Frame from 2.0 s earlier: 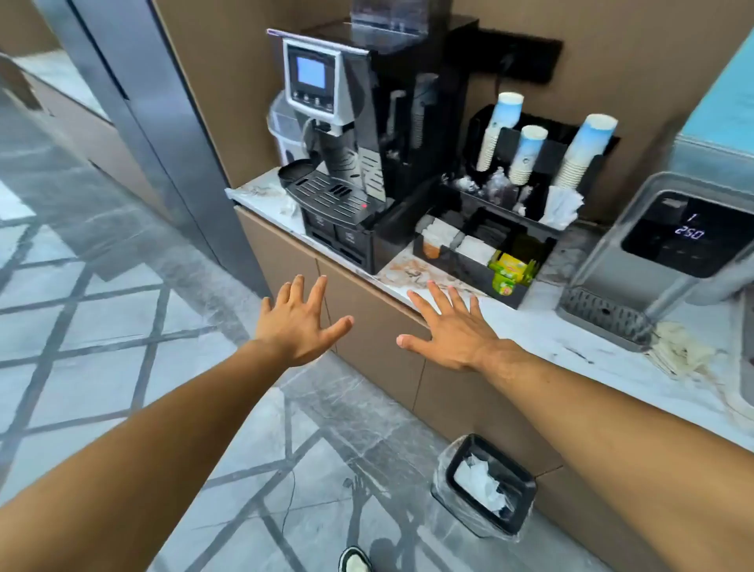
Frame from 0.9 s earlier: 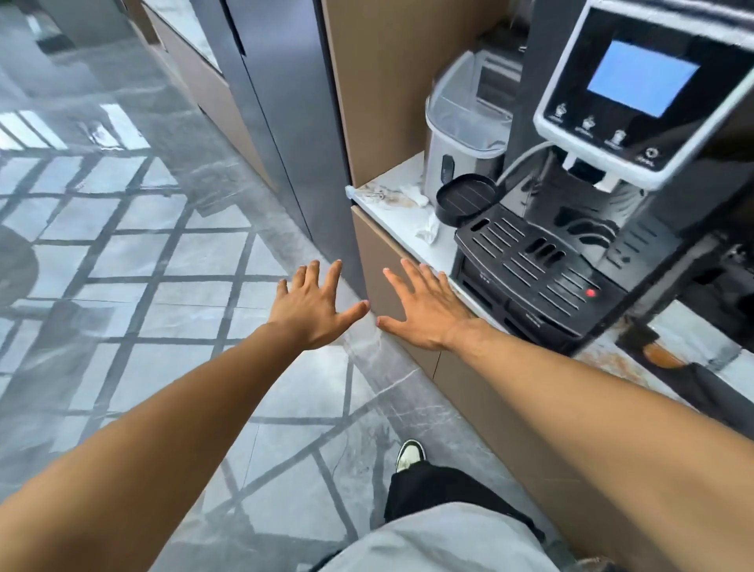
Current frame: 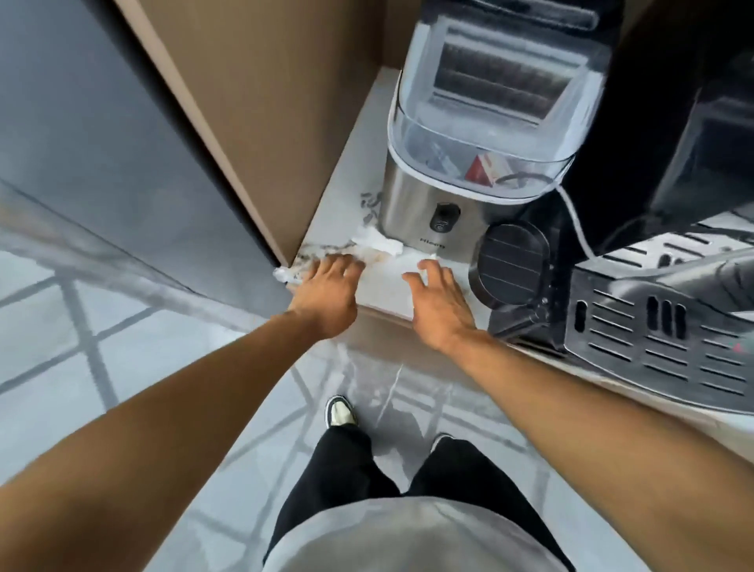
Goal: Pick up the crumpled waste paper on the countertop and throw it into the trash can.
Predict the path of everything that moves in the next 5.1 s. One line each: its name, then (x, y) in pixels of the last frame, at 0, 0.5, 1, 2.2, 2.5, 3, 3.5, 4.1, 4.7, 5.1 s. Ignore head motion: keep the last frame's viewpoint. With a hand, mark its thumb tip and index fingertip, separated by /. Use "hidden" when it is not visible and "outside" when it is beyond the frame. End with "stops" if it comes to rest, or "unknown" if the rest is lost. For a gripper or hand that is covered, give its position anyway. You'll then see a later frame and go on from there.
crumpled white paper: (377, 242) (387, 245) (383, 297) (501, 394) (626, 487) outside outside outside (748, 504) (694, 485)
crumpled white paper: (426, 269) (422, 279) (397, 301) (557, 433) (681, 558) outside outside outside outside (700, 489)
left hand: (346, 296)/(357, 263) (361, 260)/(379, 244) (355, 303)/(373, 300) (480, 388)/(487, 384) (616, 488)/(610, 481) outside outside outside (736, 505)/(733, 502) (684, 482)/(686, 480)
right hand: (429, 309)/(410, 270) (438, 299)/(430, 271) (412, 307)/(402, 293) (569, 446)/(562, 430) outside/(693, 563) outside outside outside outside (702, 490)/(700, 492)

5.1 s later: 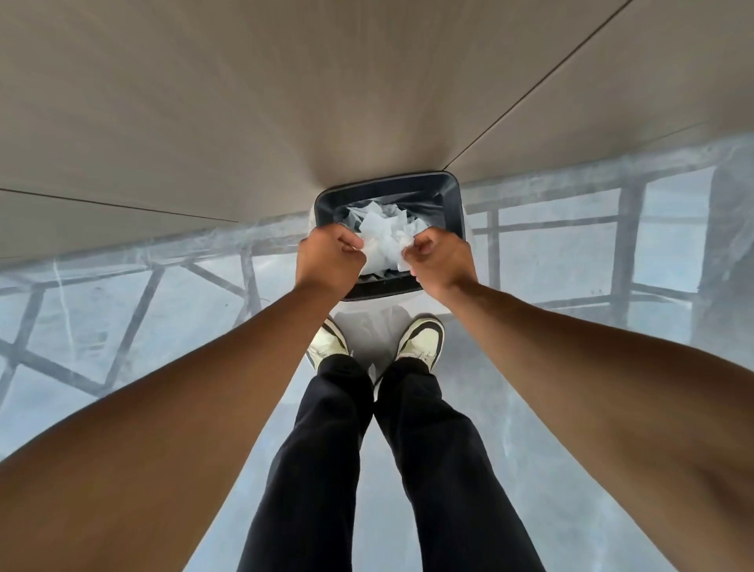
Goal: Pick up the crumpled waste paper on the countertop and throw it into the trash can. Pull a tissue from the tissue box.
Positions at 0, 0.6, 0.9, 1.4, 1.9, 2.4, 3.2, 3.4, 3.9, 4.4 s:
left hand: (353, 254)/(362, 246) (341, 262)/(350, 252) (327, 269)/(334, 248) (229, 395)/(243, 285) unknown
right hand: (402, 247)/(407, 250) (415, 255)/(427, 246) (436, 266)/(450, 257) (668, 305)/(623, 266) unknown

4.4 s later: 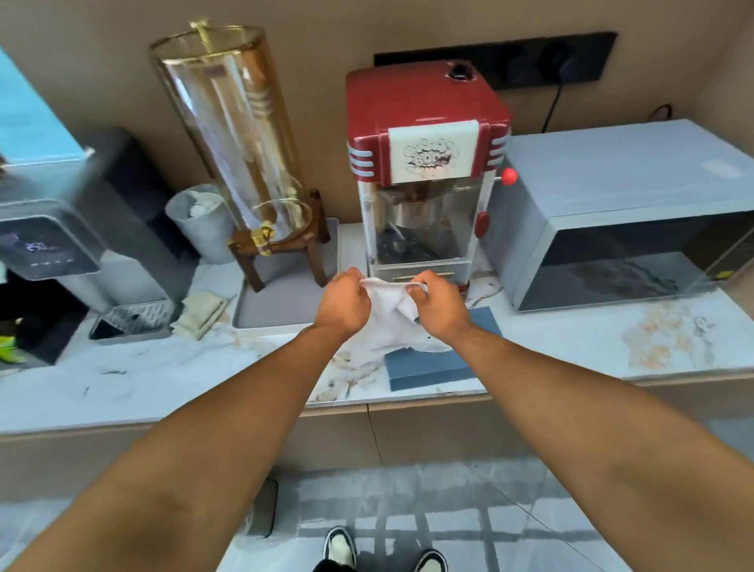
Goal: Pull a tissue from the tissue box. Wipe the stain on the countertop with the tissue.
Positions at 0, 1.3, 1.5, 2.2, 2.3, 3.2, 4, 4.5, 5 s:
white tissue sheet: (395, 314) (109, 435) (100, 419) (86, 393) (84, 388) (117, 371) (116, 362) (152, 356) (103, 381)
left hand: (350, 288)/(355, 291) (71, 437)/(66, 440) (56, 439)/(54, 437) (27, 375)/(37, 383) (36, 370)/(41, 376) (84, 369)/(83, 359) (42, 385)/(68, 370) (26, 382)/(28, 374) (28, 385)/(29, 377)
right hand: (407, 287)/(407, 294) (115, 413)/(110, 411) (116, 398)/(105, 394) (115, 345)/(103, 366) (104, 341)/(95, 364) (120, 367)/(131, 358) (110, 359)/(126, 356) (144, 352)/(143, 347) (108, 368)/(99, 367)

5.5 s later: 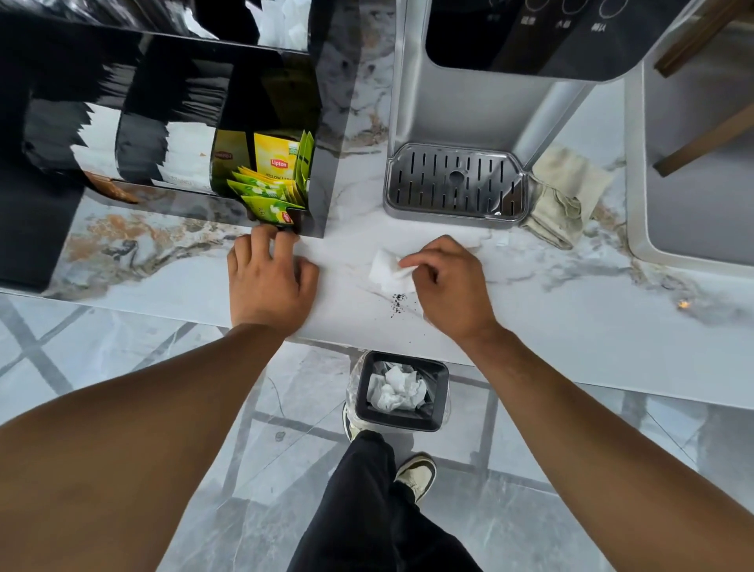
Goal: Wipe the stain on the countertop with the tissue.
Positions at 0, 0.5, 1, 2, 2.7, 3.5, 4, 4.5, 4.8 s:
white tissue sheet: (391, 272) (347, 288) (386, 281) (384, 289) (426, 309) (385, 348) (397, 343) (420, 292) (412, 374)
right hand: (426, 265)/(403, 263) (378, 271)/(353, 282) (410, 252)/(384, 258) (414, 276)/(391, 272) (433, 325)/(443, 306) (404, 320)/(388, 319) (423, 335)/(408, 326) (449, 298)/(433, 286) (442, 364)/(424, 355)

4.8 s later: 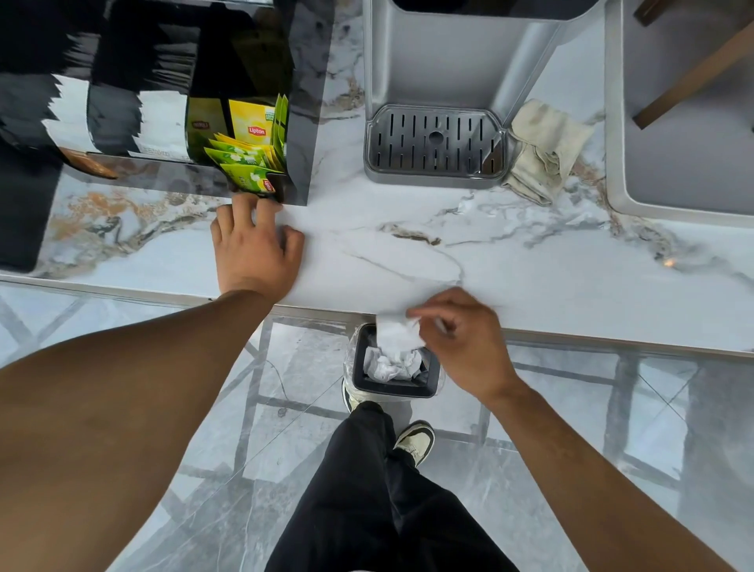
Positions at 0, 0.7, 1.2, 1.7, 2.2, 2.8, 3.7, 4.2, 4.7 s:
white tissue sheet: (399, 333) (401, 236) (403, 315) (407, 291) (566, 257) (376, 206) (339, 250) (384, 383) (375, 401)
left hand: (282, 230)/(271, 214) (282, 230)/(272, 214) (283, 231)/(270, 215) (282, 230)/(270, 213) (283, 230)/(269, 214) (281, 232)/(269, 217) (275, 235)/(269, 217) (285, 254)/(281, 227) (302, 312)/(294, 275)
right hand: (428, 321)/(410, 314) (428, 227)/(412, 217) (430, 304)/(415, 295) (430, 306)/(416, 293) (596, 265)/(586, 245) (407, 200)/(394, 189) (364, 259)/(349, 251) (413, 376)/(399, 367) (398, 395)/(384, 385)

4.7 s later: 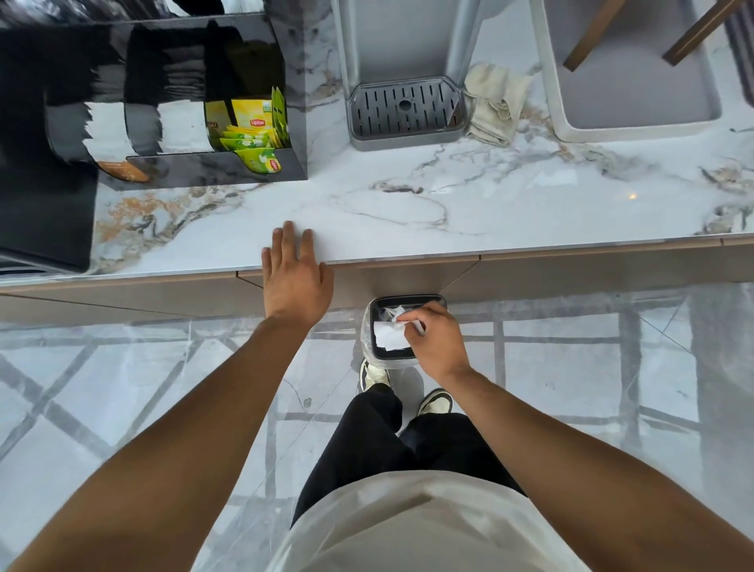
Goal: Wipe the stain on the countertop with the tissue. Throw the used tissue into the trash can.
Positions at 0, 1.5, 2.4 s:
white tissue sheet: (392, 334) (410, 340) (417, 317)
left hand: (319, 266)/(307, 238) (396, 338)/(400, 342) (389, 326)/(385, 329)
right hand: (411, 324)/(398, 319) (426, 332)/(423, 330) (431, 328)/(436, 329)

